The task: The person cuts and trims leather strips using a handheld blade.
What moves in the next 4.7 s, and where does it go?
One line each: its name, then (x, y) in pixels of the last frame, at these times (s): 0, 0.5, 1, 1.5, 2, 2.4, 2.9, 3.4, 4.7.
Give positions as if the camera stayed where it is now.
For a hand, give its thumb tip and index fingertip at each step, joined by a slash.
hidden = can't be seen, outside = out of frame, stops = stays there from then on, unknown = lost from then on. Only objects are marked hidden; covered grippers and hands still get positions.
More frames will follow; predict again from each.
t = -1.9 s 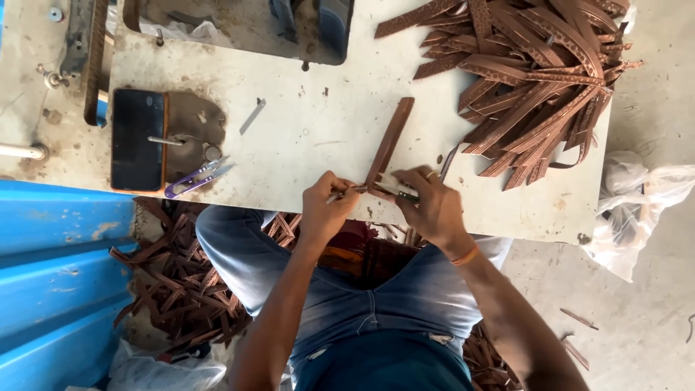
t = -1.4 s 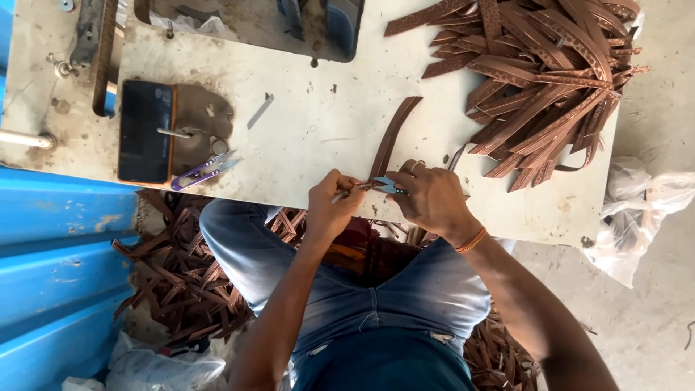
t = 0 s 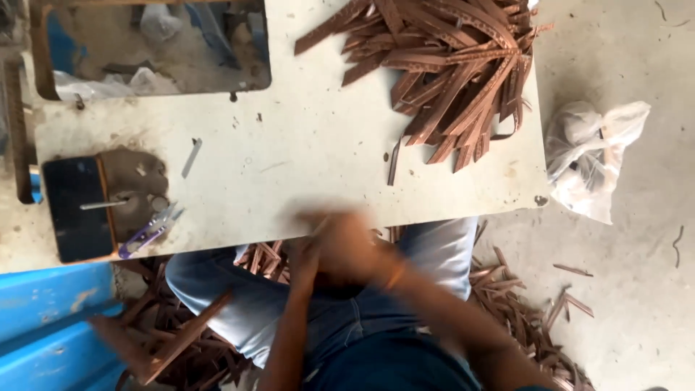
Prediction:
small metal thread snips: (361, 184) (353, 157) (343, 124) (352, 190) (365, 190) (365, 190) (368, 197) (344, 197) (344, 193)
brown V-shaped leather strap: hidden hidden (355, 169) (316, 157) (324, 153) (326, 162) (334, 168) stops
left hand: (319, 246)/(319, 247) (320, 242)/(318, 242) (320, 248)/(316, 246) (334, 197)/(325, 185) (340, 183)/(332, 183) (325, 191)/(327, 185) (324, 195)/(329, 192) (320, 195)/(328, 190) (318, 195)/(325, 192)
right hand: (328, 224)/(315, 206) (515, 80)/(529, 76) (352, 121)/(338, 119) (347, 192)/(349, 175) (353, 192)/(357, 177) (355, 192)/(361, 182) (362, 200)/(360, 191) (352, 199)/(346, 190) (351, 195)/(345, 187)

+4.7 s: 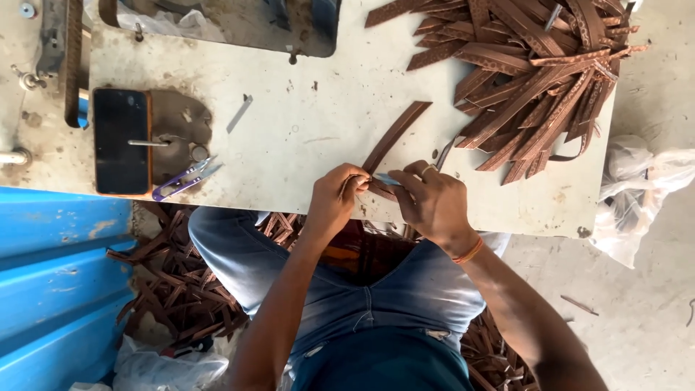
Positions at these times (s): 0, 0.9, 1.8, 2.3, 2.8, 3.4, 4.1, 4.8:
small metal thread snips: (389, 180) (381, 179) (383, 184) (401, 185) (385, 189) (414, 182) (377, 190) (369, 184)
left hand: (359, 176)/(366, 175) (360, 178)/(366, 177) (361, 182)/(368, 180) (351, 181)/(355, 180) (351, 185)/(355, 181) (346, 183)/(352, 180) (337, 185)/(341, 182) (338, 188)/(340, 183)
right hand: (396, 184)/(392, 174) (387, 179)/(384, 176) (385, 187)/(402, 192) (393, 190)/(401, 184) (383, 198)/(385, 182) (397, 185)/(404, 174) (378, 199)/(379, 180) (369, 193)/(368, 175)

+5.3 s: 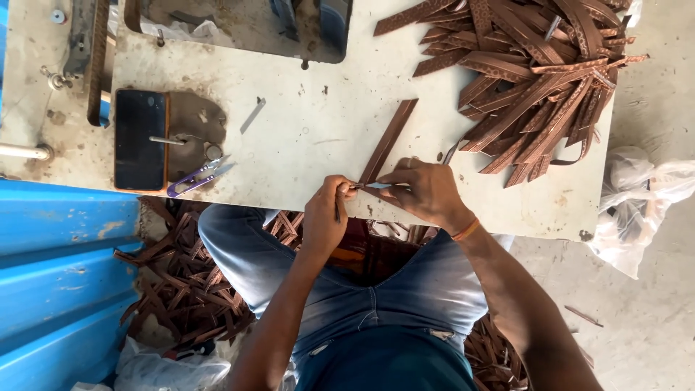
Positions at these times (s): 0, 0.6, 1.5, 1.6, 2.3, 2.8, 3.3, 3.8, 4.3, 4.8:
small metal thread snips: (382, 186) (394, 202) (368, 188) (372, 189) (372, 185) (374, 185) (373, 186) (372, 185) (440, 206) (447, 175)
brown V-shaped leather strap: (377, 160) (378, 171) (375, 154) (375, 155) (375, 154) (376, 152) (375, 152) (373, 154) (428, 168) (190, 289)
left hand: (345, 186)/(347, 184) (332, 197)/(337, 194) (334, 188)/(337, 184) (334, 187)/(336, 184) (333, 184)/(336, 182) (332, 184)/(337, 183) (332, 183)/(336, 183) (332, 183)/(338, 184) (248, 196)/(255, 196) (346, 228)/(346, 220)
right hand: (383, 192)/(386, 183) (389, 204)/(388, 196) (369, 199)/(371, 183) (373, 199)/(374, 181) (371, 193)/(372, 175) (373, 193)/(374, 179) (373, 194)/(375, 178) (375, 190)/(374, 180) (424, 209)/(423, 197) (448, 177)/(438, 163)

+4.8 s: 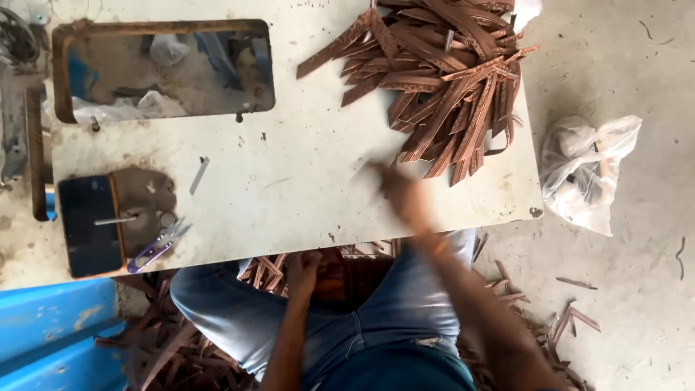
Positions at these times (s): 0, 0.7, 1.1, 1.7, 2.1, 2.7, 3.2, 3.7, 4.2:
small metal thread snips: (384, 181) (358, 66) (376, 209) (337, 190) (353, 218) (355, 209) (365, 209) (346, 206) (350, 208)
brown V-shaped leather strap: (342, 42) (342, 45) (332, 177) (332, 161) (359, 188) (341, 178) (351, 183) stops
left hand: (316, 253)/(315, 246) (313, 250)/(313, 247) (339, 266)/(343, 261) (324, 209)/(321, 201) (343, 222)/(331, 205) (334, 206)/(328, 202) (329, 210)/(328, 202) stops
right hand: (386, 183)/(374, 172) (359, 62)/(350, 52) (363, 208)/(351, 190) (334, 193)/(341, 181) (344, 223)/(338, 207) (348, 214)/(351, 200) (348, 212)/(350, 194) (348, 211)/(349, 201) (350, 211)/(350, 204)

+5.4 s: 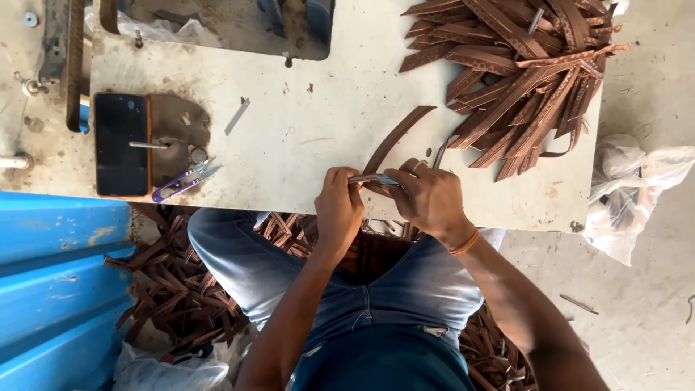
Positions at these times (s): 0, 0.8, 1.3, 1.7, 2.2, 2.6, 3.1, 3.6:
small metal thread snips: (386, 180) (381, 179) (384, 192) (386, 191) (379, 185) (402, 195) (390, 187) (381, 187)
right hand: (386, 185)/(389, 175) (382, 185)/(384, 178) (372, 201)/(383, 180) (382, 195)/(388, 175) (382, 189)/(382, 180) (385, 192)/(386, 187) (378, 197)/(393, 173) (385, 193)/(381, 177)

